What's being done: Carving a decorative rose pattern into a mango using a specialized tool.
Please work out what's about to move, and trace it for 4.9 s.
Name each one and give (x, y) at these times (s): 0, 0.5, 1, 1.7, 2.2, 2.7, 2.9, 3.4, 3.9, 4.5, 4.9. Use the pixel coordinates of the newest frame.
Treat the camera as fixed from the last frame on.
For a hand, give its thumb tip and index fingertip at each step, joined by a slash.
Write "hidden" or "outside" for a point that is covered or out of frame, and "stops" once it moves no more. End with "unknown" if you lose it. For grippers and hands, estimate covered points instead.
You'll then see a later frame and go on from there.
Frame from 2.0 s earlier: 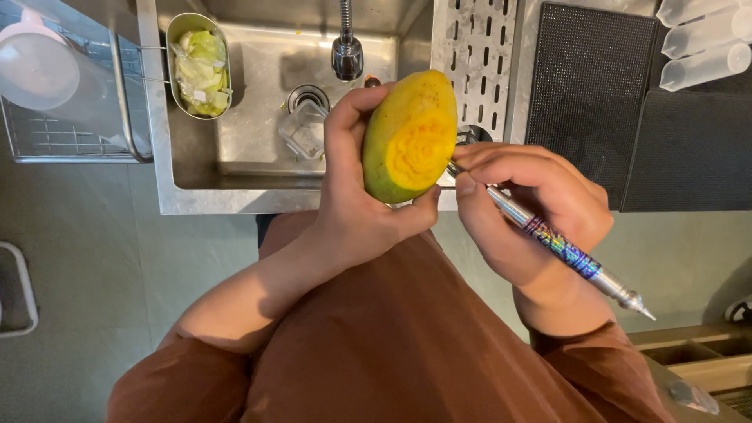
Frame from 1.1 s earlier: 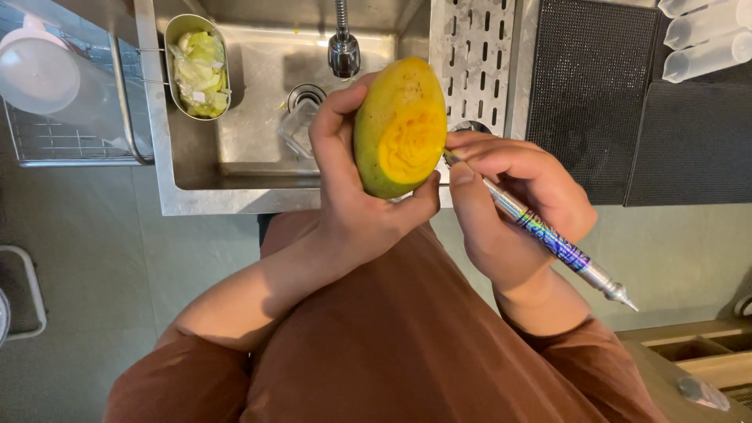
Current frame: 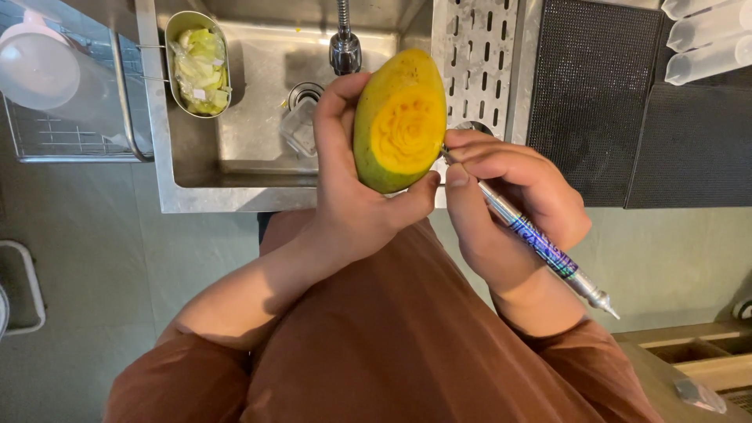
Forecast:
carved green-yellow mango: (399, 121) (398, 118) (398, 119) (403, 121) (397, 130) (394, 139) (392, 140) (393, 141) (405, 136) (395, 142) (398, 147)
metal carving knife with iridescent grip: (530, 234) (526, 231) (529, 232) (526, 240) (528, 243) (527, 241) (525, 239) (534, 238) (526, 226) (505, 263) (503, 270)
left hand: (431, 176)/(365, 87) (427, 174)/(364, 85) (425, 178)/(369, 80) (419, 182)/(383, 81) (412, 192)/(393, 83) (407, 202)/(375, 88) (406, 203)/(376, 91) (406, 204)/(379, 94) (406, 195)/(377, 93) (372, 185)/(378, 92) (401, 209)/(378, 105)
right hand: (455, 165)/(474, 162) (451, 162)/(467, 166) (454, 164)/(467, 170) (449, 169)/(466, 167) (452, 186)/(475, 185) (443, 196)/(462, 190) (441, 196)/(461, 190) (456, 192)/(479, 193) (463, 190)/(482, 188) (438, 202)/(456, 205) (435, 204)/(457, 206)

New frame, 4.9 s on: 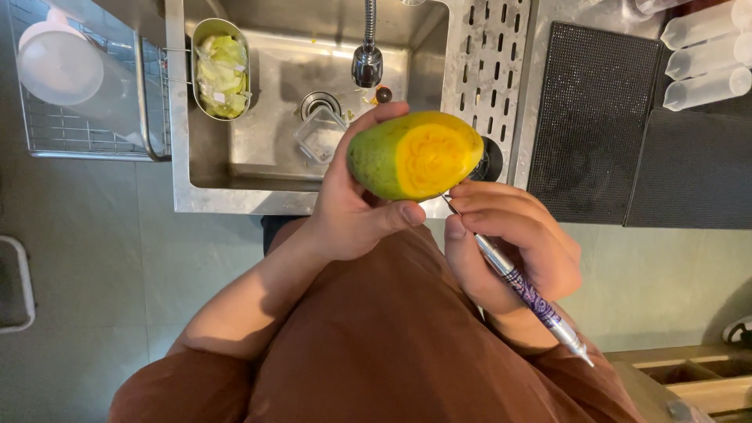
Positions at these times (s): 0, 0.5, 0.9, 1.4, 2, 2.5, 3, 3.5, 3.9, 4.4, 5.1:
metal carving knife with iridescent grip: (516, 280) (514, 275) (512, 275) (511, 273) (510, 276) (517, 275) (521, 271) (533, 275) (541, 269) (550, 267) (570, 270)
right hand: (450, 212)/(473, 215) (449, 203)/(470, 208) (445, 203)/(467, 208) (445, 200)/(465, 204) (446, 201)/(468, 202) (446, 197)/(464, 197) (444, 196)/(460, 195) (448, 202)/(463, 197) (449, 206)/(461, 200) (450, 205)/(465, 203) (456, 213)/(472, 208)

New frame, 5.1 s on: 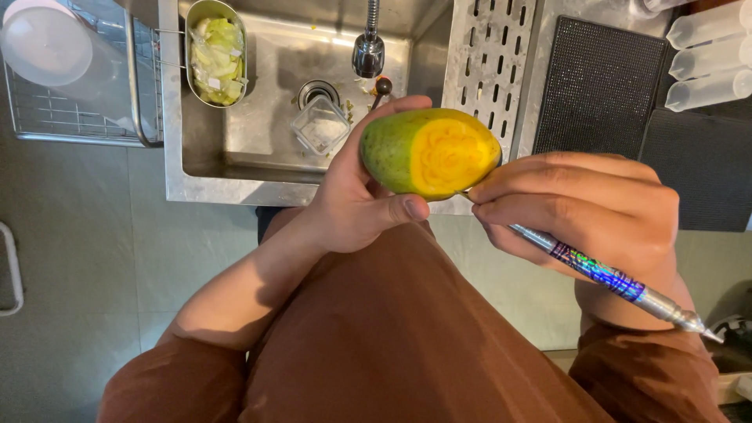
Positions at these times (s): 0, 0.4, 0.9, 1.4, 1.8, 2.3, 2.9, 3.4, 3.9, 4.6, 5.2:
metal carving knife with iridescent grip: (589, 267) (594, 271) (597, 272) (602, 272) (594, 269) (587, 264) (602, 257) (600, 255) (601, 253) (603, 254) (588, 251)
left hand: (418, 214)/(416, 108) (421, 218)/(418, 114) (421, 218)/(422, 114) (420, 217)/(417, 114) (422, 216)/(416, 112) (423, 210)/(410, 107) (430, 223)/(408, 114) (431, 223)/(409, 118) (432, 221)/(408, 116) (436, 221)/(405, 120) (442, 220)/(397, 127)
right hand: (469, 207)/(488, 202) (476, 218)/(493, 210) (476, 222)/(493, 214) (483, 214)/(502, 210) (488, 196)/(505, 208) (484, 190)/(506, 196) (501, 196)/(525, 193) (494, 190)/(514, 187) (495, 189)/(511, 184) (497, 188)/(511, 182) (489, 183)/(510, 174)

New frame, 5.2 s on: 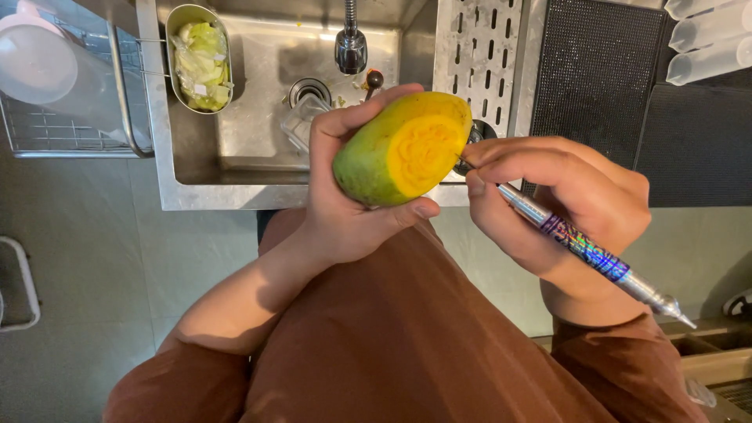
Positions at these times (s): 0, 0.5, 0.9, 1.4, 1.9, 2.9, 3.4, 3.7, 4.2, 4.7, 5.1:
carved green-yellow mango: (402, 149) (396, 147) (395, 148) (398, 149) (392, 149) (389, 136) (391, 133) (394, 131) (384, 129) (378, 124) (377, 119)
metal carving knife with iridescent grip: (573, 240) (566, 232) (563, 230) (558, 231) (549, 234) (540, 234) (537, 239) (539, 240) (557, 251) (495, 270) (493, 262)
left hand: (428, 215)/(375, 122) (436, 207)/(362, 126) (440, 205)/(358, 127) (449, 200)/(359, 136) (447, 200)/(350, 139) (426, 201)/(353, 109) (413, 196)/(358, 106) (403, 192)/(371, 99) (321, 151)/(375, 68) (305, 137)/(361, 58) (312, 135)/(356, 67)
right hand: (471, 175)/(489, 164) (472, 158)/(494, 160) (477, 163)/(496, 160) (475, 164)/(497, 164) (473, 166)/(490, 164) (461, 165)/(483, 163) (454, 168)/(478, 164) (461, 172)/(484, 168) (489, 187)/(516, 189) (424, 206)/(450, 206) (419, 194)/(441, 195)

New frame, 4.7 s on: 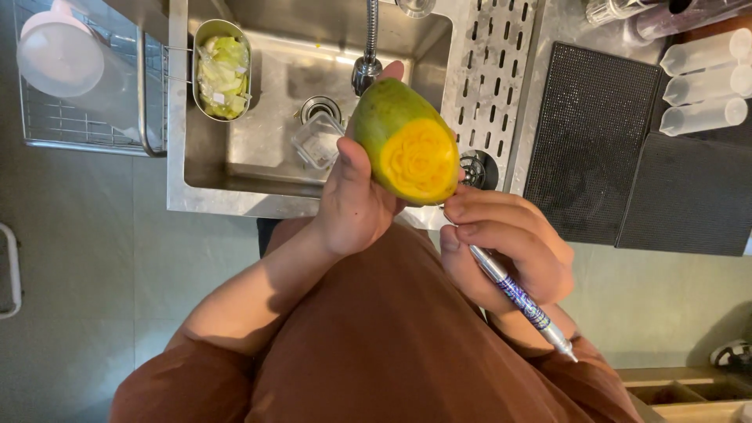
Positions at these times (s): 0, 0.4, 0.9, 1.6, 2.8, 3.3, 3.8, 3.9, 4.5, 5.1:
metal carving knife with iridescent grip: (508, 286) (506, 277) (507, 275) (511, 271) (532, 273) (535, 272) (556, 271) (563, 272) (555, 270) (578, 270)
left hand: (338, 148)/(391, 80) (344, 147)/(385, 87) (345, 149)/(386, 88) (345, 148)/(386, 88) (340, 146)/(391, 90) (336, 152)/(382, 90) (333, 155)/(381, 89) (330, 154)/(380, 89) (342, 164)/(383, 92) (344, 162)/(396, 97)
right hand: (443, 220)/(468, 222) (439, 209)/(461, 212) (440, 203)/(458, 204) (440, 203)/(456, 199) (444, 210)/(453, 207) (445, 207)/(460, 202) (459, 204)/(482, 206) (467, 205)/(485, 209) (463, 202)/(482, 198) (463, 213)/(478, 208)

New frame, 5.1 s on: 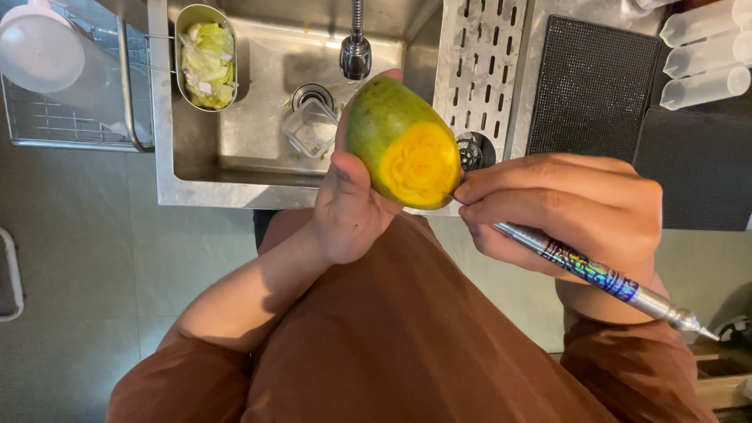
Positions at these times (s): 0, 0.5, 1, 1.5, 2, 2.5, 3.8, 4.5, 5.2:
carved green-yellow mango: (403, 142) (402, 141) (392, 137) (378, 151) (371, 152) (368, 141) (380, 128) (384, 130) (393, 134)
metal carving knife with iridescent grip: (582, 266) (584, 269) (566, 259) (544, 255) (537, 257) (532, 255) (516, 263) (509, 271) (501, 276)
left hand: (337, 159)/(389, 89) (342, 171)/(380, 86) (342, 185)/(361, 81) (346, 220)/(334, 85) (339, 219)/(326, 85) (323, 199)/(329, 79) (316, 149)/(376, 95) (319, 149)/(361, 81) (320, 121)/(384, 81)
right hand: (461, 209)/(477, 204) (460, 205)/(479, 200) (461, 193)/(481, 181) (454, 187)/(471, 190) (448, 189)/(465, 192) (446, 190)/(464, 186) (438, 196)/(458, 197) (433, 197)/(457, 196) (423, 214)/(440, 212)

